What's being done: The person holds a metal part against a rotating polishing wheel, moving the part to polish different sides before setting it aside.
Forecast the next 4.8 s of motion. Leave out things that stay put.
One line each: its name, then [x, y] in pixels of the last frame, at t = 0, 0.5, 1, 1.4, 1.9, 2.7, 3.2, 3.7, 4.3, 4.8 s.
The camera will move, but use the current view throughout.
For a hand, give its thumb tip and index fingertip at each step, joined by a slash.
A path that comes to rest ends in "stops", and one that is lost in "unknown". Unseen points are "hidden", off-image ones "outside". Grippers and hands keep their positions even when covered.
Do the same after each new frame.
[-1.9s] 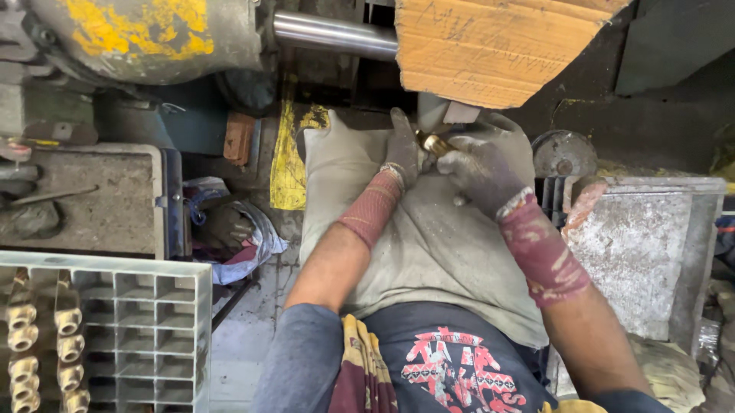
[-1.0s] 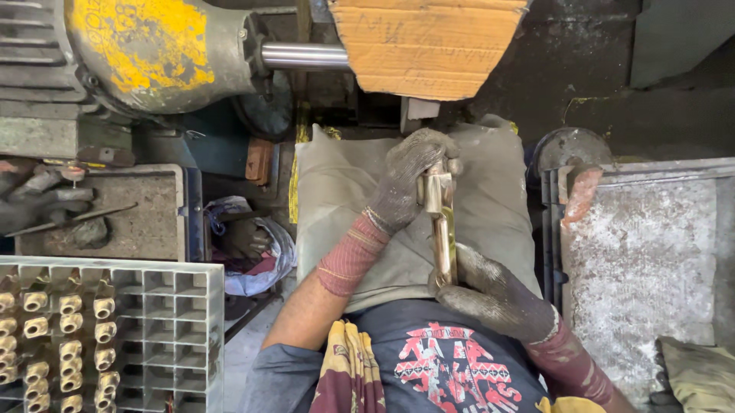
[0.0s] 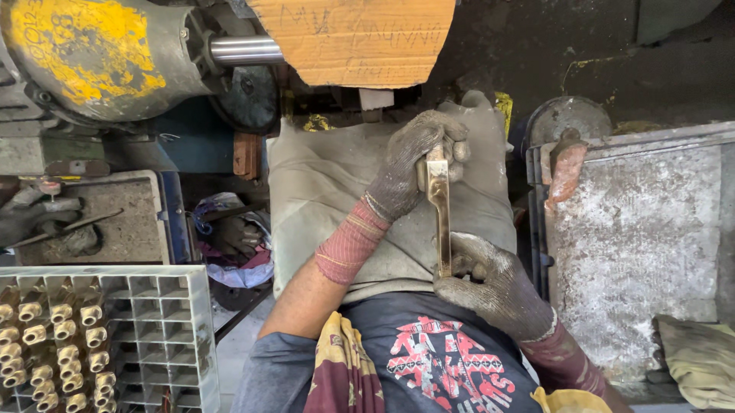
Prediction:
long brass lever handle: [441, 215] [435, 207] [418, 154] [418, 140] [417, 140] [412, 148] [407, 137] [383, 186] [392, 207] [387, 194]
left hand: [437, 128]/[459, 134] [405, 128]/[427, 134] [351, 112]/[402, 134] [361, 110]/[405, 124] [371, 117]/[393, 129] [369, 116]/[400, 127] [373, 114]/[398, 122] [311, 144]/[344, 141] [311, 162]/[345, 157] [301, 173]/[331, 160]
right hand: [442, 290]/[442, 240] [439, 278]/[446, 225] [426, 167]/[427, 151] [422, 143]/[423, 136] [414, 139]/[417, 133] [410, 148]/[412, 136] [400, 132]/[404, 126] [401, 217]/[404, 184] [417, 240]/[427, 204] [448, 222]/[450, 190]

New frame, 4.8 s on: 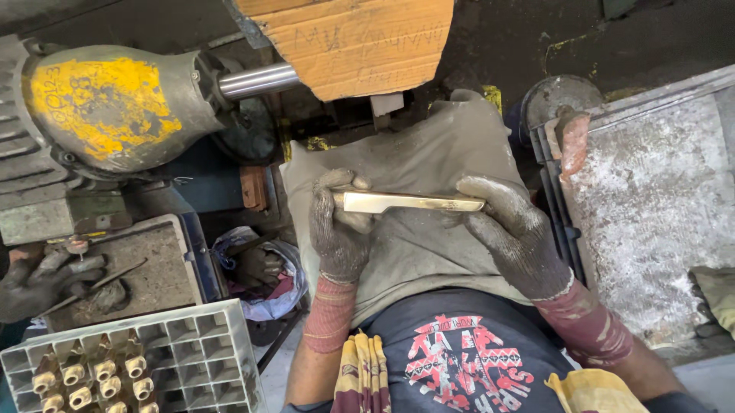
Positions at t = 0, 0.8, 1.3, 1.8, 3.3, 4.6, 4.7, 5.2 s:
long brass lever handle: [408, 202] [414, 205] [413, 210] [409, 218] [402, 223] stops
left hand: [319, 196]/[346, 177] [344, 209]/[359, 199] [335, 208]/[355, 197] [334, 193]/[354, 185] [372, 142]/[398, 150] [383, 153]/[395, 153] [377, 152]/[394, 153] [374, 145]/[398, 153]
right hand: [473, 219]/[470, 187] [482, 206]/[461, 206] [473, 208]/[460, 202] [464, 235]/[452, 219] [425, 292]/[413, 234] stops

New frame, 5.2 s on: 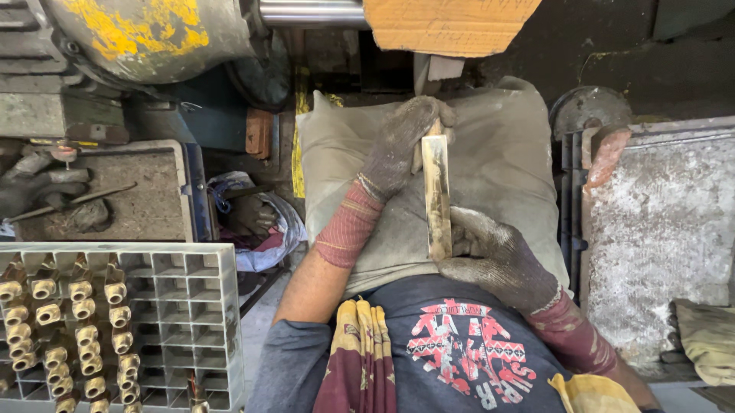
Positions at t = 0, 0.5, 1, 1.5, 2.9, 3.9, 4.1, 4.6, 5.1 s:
long brass lever handle: [436, 195] [436, 193] [439, 196] [439, 171] [435, 142] [434, 185] [437, 193] [449, 202] [446, 201]
left hand: [428, 106]/[448, 121] [426, 107]/[446, 119] [434, 117]/[446, 123] [405, 92]/[436, 115] [399, 100]/[441, 105] [417, 102]/[438, 111] [419, 99]/[441, 109] [436, 107]/[453, 119] [435, 111]/[457, 119]
right hand: [444, 269]/[439, 212] [445, 269]/[439, 210] [445, 259]/[434, 216] [444, 210]/[433, 187] [441, 164]/[435, 140] [442, 229]/[425, 207] [446, 238]/[424, 217] [457, 248]/[430, 228] [447, 248]/[431, 228]

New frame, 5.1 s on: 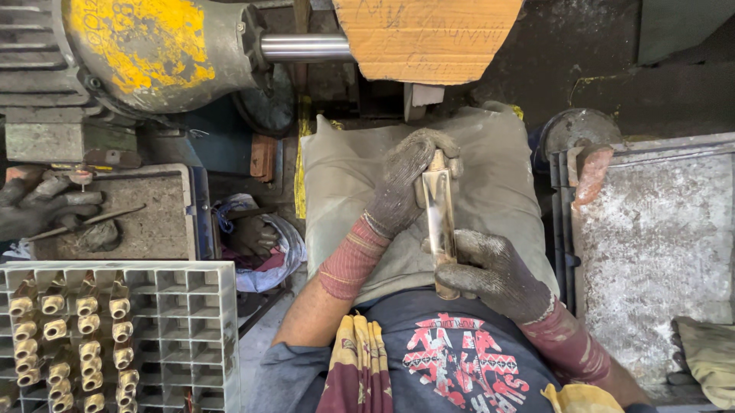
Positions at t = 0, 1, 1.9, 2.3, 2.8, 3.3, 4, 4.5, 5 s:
long brass lever handle: [441, 227] [481, 163] [425, 157] [425, 165] [432, 158] [429, 163] [433, 158] [424, 160] [424, 170]
left hand: [427, 145]/[449, 152] [432, 206]/[435, 194] [386, 112]/[437, 121] [395, 121]/[428, 121] [393, 120]/[434, 122] [399, 125]/[425, 114] [401, 119]/[439, 128] [398, 130]/[420, 121] [396, 129]/[417, 121]
right hand: [444, 272]/[428, 252] [451, 198]/[443, 180] [427, 159]/[408, 155] [432, 146]/[413, 145] [428, 172]/[418, 166] [430, 169]/[421, 167] [426, 177]/[419, 173] [422, 171]/[417, 172] [422, 175]/[417, 163]

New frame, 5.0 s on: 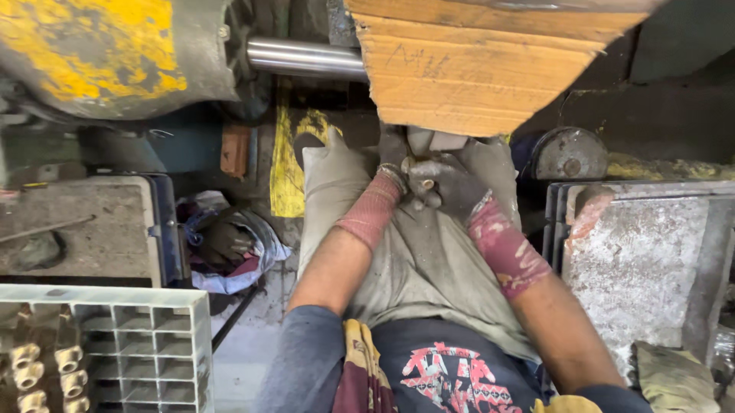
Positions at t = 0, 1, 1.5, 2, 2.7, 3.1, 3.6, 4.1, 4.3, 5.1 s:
long brass lever handle: [417, 172] [446, 276] [468, 274] [482, 271] [482, 277] [452, 238] [434, 163] [435, 160] [408, 142] [430, 262]
left hand: [386, 115]/[409, 106] [419, 197]/[477, 183] [453, 186]/[506, 183] [475, 185]/[526, 185] [481, 190]/[525, 190] [420, 162]/[449, 163] [408, 123]/[423, 124] [411, 114]/[432, 110] [380, 108]/[401, 106] [401, 185]/[434, 187]
right hand: [420, 186]/[416, 175] [430, 349]/[430, 309] [449, 348]/[456, 316] [457, 350]/[459, 307] [454, 346]/[476, 322] [452, 317]/[450, 254] [444, 196]/[436, 199] [446, 191]/[433, 170] [426, 198]/[414, 176] [418, 337]/[426, 282]

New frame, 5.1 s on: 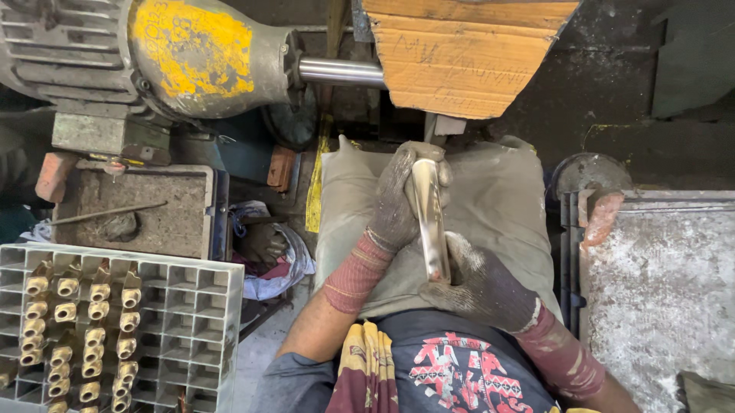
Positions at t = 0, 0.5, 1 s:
long brass lever handle: [431, 220] [455, 186] [457, 184]
left hand: [406, 152]/[433, 156] [391, 133]/[441, 158] [407, 134]/[452, 162]
right hand: [420, 292]/[429, 243] [465, 225]/[455, 204] [464, 237]/[456, 227]

